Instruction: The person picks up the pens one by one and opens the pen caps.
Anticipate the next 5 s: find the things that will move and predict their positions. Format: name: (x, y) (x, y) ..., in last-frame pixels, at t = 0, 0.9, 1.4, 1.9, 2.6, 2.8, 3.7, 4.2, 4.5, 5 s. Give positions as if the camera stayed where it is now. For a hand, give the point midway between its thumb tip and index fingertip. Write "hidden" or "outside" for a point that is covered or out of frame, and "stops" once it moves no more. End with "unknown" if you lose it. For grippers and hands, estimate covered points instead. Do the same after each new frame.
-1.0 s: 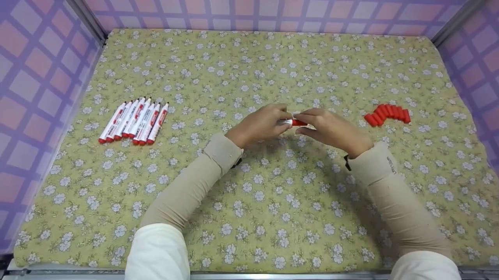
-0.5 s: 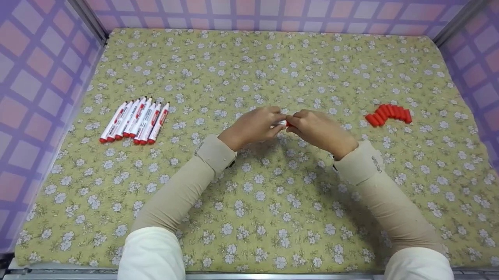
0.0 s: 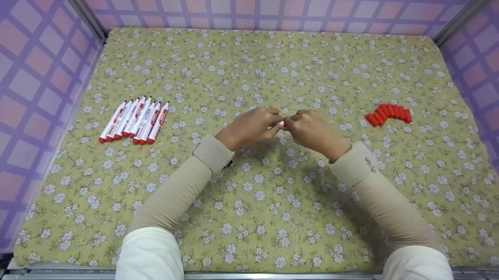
white marker with red end: (278, 124) (279, 124) (278, 124) (275, 122) (254, 114) (241, 109) (197, 100) (182, 103) (174, 119) (167, 121)
left hand: (281, 125) (281, 125) (282, 122) (280, 121) (259, 113) (247, 108) (202, 96) (186, 98) (179, 102) (171, 107)

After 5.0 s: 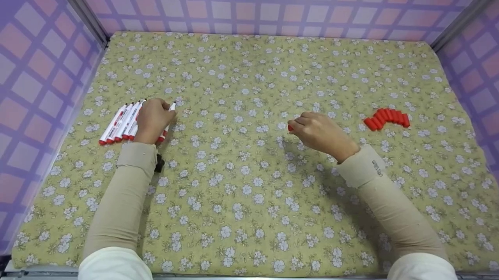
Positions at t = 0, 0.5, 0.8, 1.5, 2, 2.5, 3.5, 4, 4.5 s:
red marker cap: (290, 128) (292, 129) (292, 129) (297, 124) (310, 115) (330, 108) (360, 114) (361, 120) (361, 121)
left hand: (171, 110) (166, 114) (165, 114) (171, 103) (189, 98) (217, 106) (259, 132) (266, 140) (267, 145)
right hand: (287, 126) (288, 128) (288, 128) (292, 122) (306, 113) (326, 106) (353, 114) (355, 122) (356, 123)

